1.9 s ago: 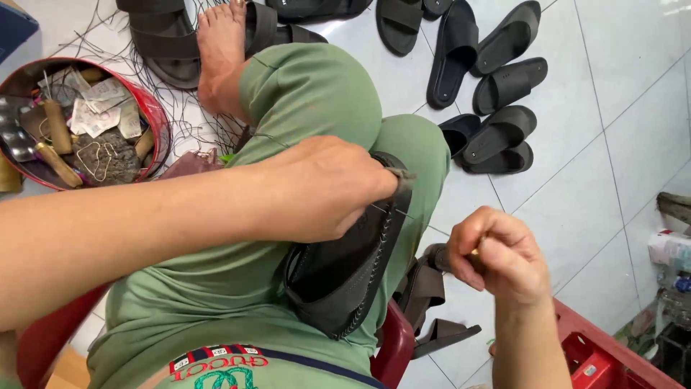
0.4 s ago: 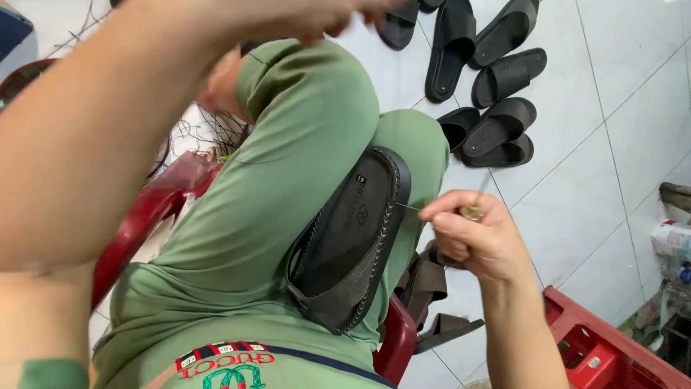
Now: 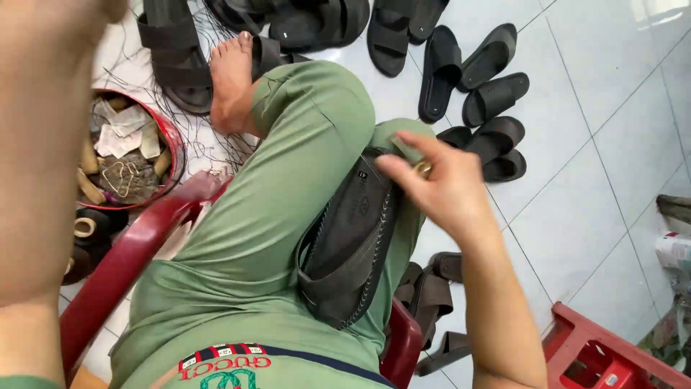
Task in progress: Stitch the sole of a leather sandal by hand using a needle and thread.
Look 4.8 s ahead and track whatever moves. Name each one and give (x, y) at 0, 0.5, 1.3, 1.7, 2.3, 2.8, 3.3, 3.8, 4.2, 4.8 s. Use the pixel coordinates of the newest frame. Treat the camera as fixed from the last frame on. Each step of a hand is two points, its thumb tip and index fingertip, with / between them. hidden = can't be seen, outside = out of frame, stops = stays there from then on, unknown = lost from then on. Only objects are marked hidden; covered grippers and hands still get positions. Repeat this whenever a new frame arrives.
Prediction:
black leather sandal with stitched edge: (351, 240) (361, 209) (378, 218) (377, 218) (388, 227) (393, 215) (394, 218) (371, 223) stops
stitching awl with brass collar: (422, 168) (449, 216) (427, 254) (424, 251) (427, 260) (423, 261) (462, 286) (437, 260) (509, 304) (437, 259)
long thin stitching thread: (345, 168) (370, 208) (355, 220) (355, 220) (378, 229) (396, 230) (424, 257) (377, 221) (417, 251) (403, 210)
left hand: (384, 118)/(385, 95) (347, 194)/(318, 197) (414, 221)/(406, 180) (418, 221)/(404, 177) (398, 225)/(382, 196) (387, 234)/(391, 223) (392, 225)/(390, 217) (360, 203)/(335, 218) (356, 210)/(333, 215) (446, 138)/(424, 138)
right hand: (390, 157)/(400, 133) (417, 196)/(434, 164) (426, 268)/(423, 239) (427, 265)/(422, 238) (417, 258)/(426, 241) (411, 258)/(433, 230) (457, 282)/(439, 283) (397, 237)/(399, 224) (512, 257)/(508, 273) (403, 248)/(400, 247)

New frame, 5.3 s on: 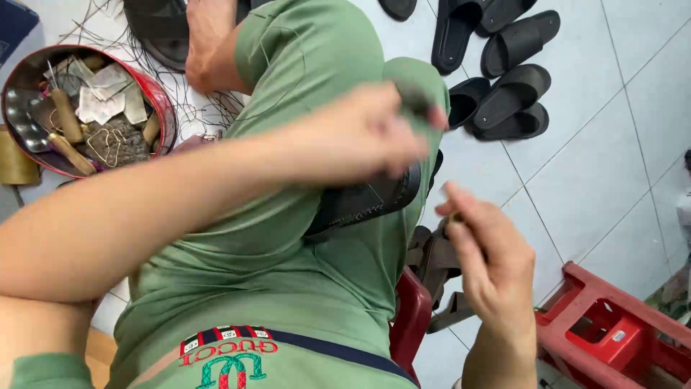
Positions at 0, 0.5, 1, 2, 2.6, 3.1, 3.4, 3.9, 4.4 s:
black leather sandal with stitched edge: (362, 201) (374, 184) (384, 175) (373, 187) (361, 197) (353, 190) (353, 190) (353, 190) (363, 189)
stitching awl with brass collar: (453, 218) (413, 219) (421, 222) (449, 258) (521, 233) (435, 229) (438, 217) (419, 222) (405, 216)
long thin stitching thread: (380, 197) (306, 71) (384, 192) (376, 192) (416, 210) (385, 205) (394, 171) (337, 163) (294, 85)
left hand: (394, 157)/(418, 138) (368, 211)/(372, 142) (366, 197)/(355, 191) (357, 169)/(365, 168) (368, 183)/(343, 179) (433, 122)/(450, 133) (423, 62)/(417, 72) (311, 29)/(340, 28) (365, 217)/(363, 154)
right hand: (448, 227)/(454, 187) (416, 236)/(409, 203) (410, 221)/(416, 205) (437, 264)/(427, 230) (501, 219)/(505, 243) (399, 236)/(399, 234) (406, 216)/(400, 215) (425, 238)/(417, 204) (421, 237)/(404, 201)

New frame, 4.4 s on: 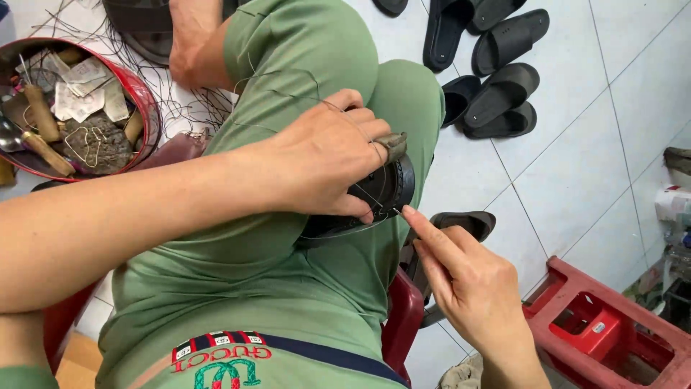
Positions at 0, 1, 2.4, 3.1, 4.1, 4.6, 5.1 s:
black leather sandal with stitched edge: (367, 197) (382, 193) (359, 201) (350, 217) stops
stitching awl with brass collar: (410, 225) (424, 233) (441, 242) (448, 256) (437, 243) (502, 225) (419, 229)
long thin stitching thread: (297, 86) (302, 126) (372, 196) (382, 195) (388, 228) (368, 167) (338, 112)
left hand: (367, 224)/(367, 159) (355, 212)/(338, 210) (342, 191)/(322, 187) (366, 190)/(335, 159) (420, 174)/(442, 183) (416, 73)/(375, 63) unknown
right hand: (425, 246)/(409, 210) (414, 236)/(421, 217) (401, 228)/(399, 211) (410, 246)/(404, 221) (401, 253)/(399, 245) (462, 225)/(458, 229) (426, 243)/(413, 208)

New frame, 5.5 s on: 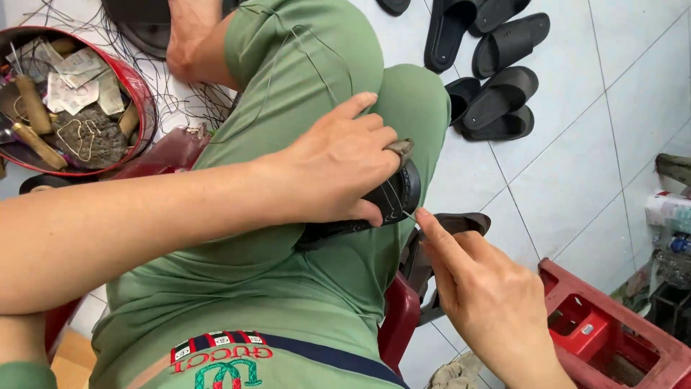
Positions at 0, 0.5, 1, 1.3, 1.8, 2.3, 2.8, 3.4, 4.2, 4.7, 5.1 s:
black leather sandal with stitched edge: (373, 203) (388, 182) (379, 208) (395, 209) (370, 204) (380, 212) (342, 229) (370, 222) (374, 223) (374, 223) (372, 233)
stitching awl with brass collar: (419, 228) (430, 223) (446, 238) (488, 259) (464, 217) (481, 233) (437, 241) (437, 215) (487, 292) (417, 279) (411, 269)
long thin stitching thread: (318, 70) (314, 139) (398, 218) (431, 235) (384, 198) (401, 219) (395, 221) (387, 199) (377, 256) (336, 201) (355, 233)
left hand: (374, 225)/(369, 168) (379, 237)/(367, 232) (394, 204)/(390, 192) (391, 203)/(397, 193) (351, 184)/(329, 202) (391, 198)/(361, 191) (415, 196)/(419, 218) (446, 158)/(401, 163) (370, 268)/(393, 184) (295, 32)/(279, 26) (401, 243)/(391, 203)
right hand: (431, 247)/(421, 209) (420, 231)/(429, 214) (451, 254)/(436, 212) (485, 268)/(467, 268) (416, 205)/(424, 198) (447, 226)/(449, 236) (406, 257)/(407, 231) (398, 206)/(414, 171) (452, 279)/(461, 237) (419, 287)/(417, 262) (416, 290)/(416, 263)

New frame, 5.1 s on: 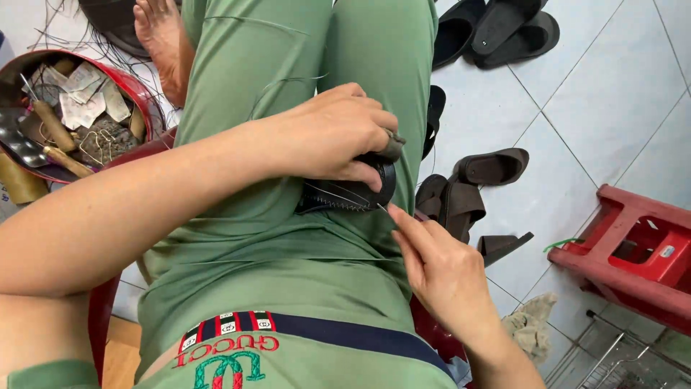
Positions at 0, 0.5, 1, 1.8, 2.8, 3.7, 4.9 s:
black leather sandal with stitched edge: (348, 189) (353, 172) (353, 176) (338, 181) (330, 187) (330, 187) (342, 203)
stitching awl with brass collar: (391, 216) (397, 216) (414, 230) (424, 247) (413, 230) (418, 227) (384, 217)
long thin stitching thread: (329, 192) (255, 154) (365, 204) (354, 205) (375, 222) (323, 192) (250, 97)
left hand: (377, 193)/(360, 155) (335, 213)/(312, 223) (339, 202)/(326, 193) (294, 188)/(285, 206) (331, 243)/(308, 254) (335, 99)/(346, 84) (369, 191)/(359, 173)
right hand: (400, 236)/(393, 209) (396, 223)/(396, 209) (429, 246)/(404, 205) (394, 265)/(404, 268) (378, 263)/(386, 207) (416, 238)/(402, 202) (389, 226)/(387, 218)

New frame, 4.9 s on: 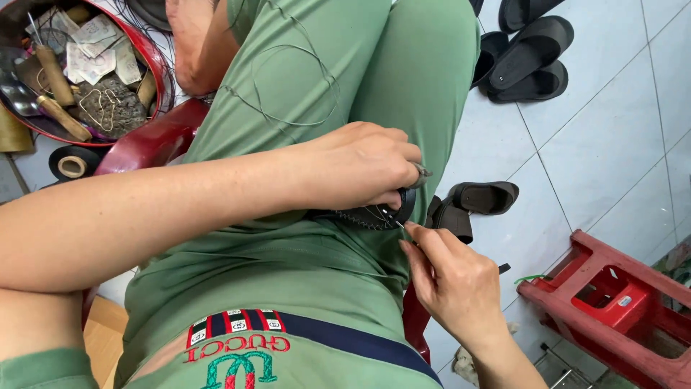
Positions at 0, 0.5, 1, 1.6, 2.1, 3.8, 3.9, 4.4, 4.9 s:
black leather sandal with stitched edge: (365, 211) (380, 185) (374, 199) (371, 196) (377, 197) (354, 188) (354, 188) (354, 200) (354, 200)
stitching awl with brass collar: (406, 231) (417, 247) (420, 261) (439, 233) (426, 236) (407, 227) (404, 223) (402, 218) (405, 215)
long thin stitching thread: (292, 86) (284, 91) (281, 90) (278, 91) (279, 97) hidden (354, 190) (294, 74) (294, 74)
left hand: (393, 203)/(387, 184) (382, 239)/(378, 243) (357, 197)/(335, 196) (347, 189)/(332, 208) (365, 199)/(352, 192) unknown
right hand: (410, 241)/(410, 233) (400, 248)/(416, 219) (405, 267)/(397, 243) (397, 214)/(407, 196) (385, 214)/(388, 198) (418, 245)/(405, 210) (415, 242)/(403, 207) (416, 240)/(406, 207) (406, 226)/(405, 214)

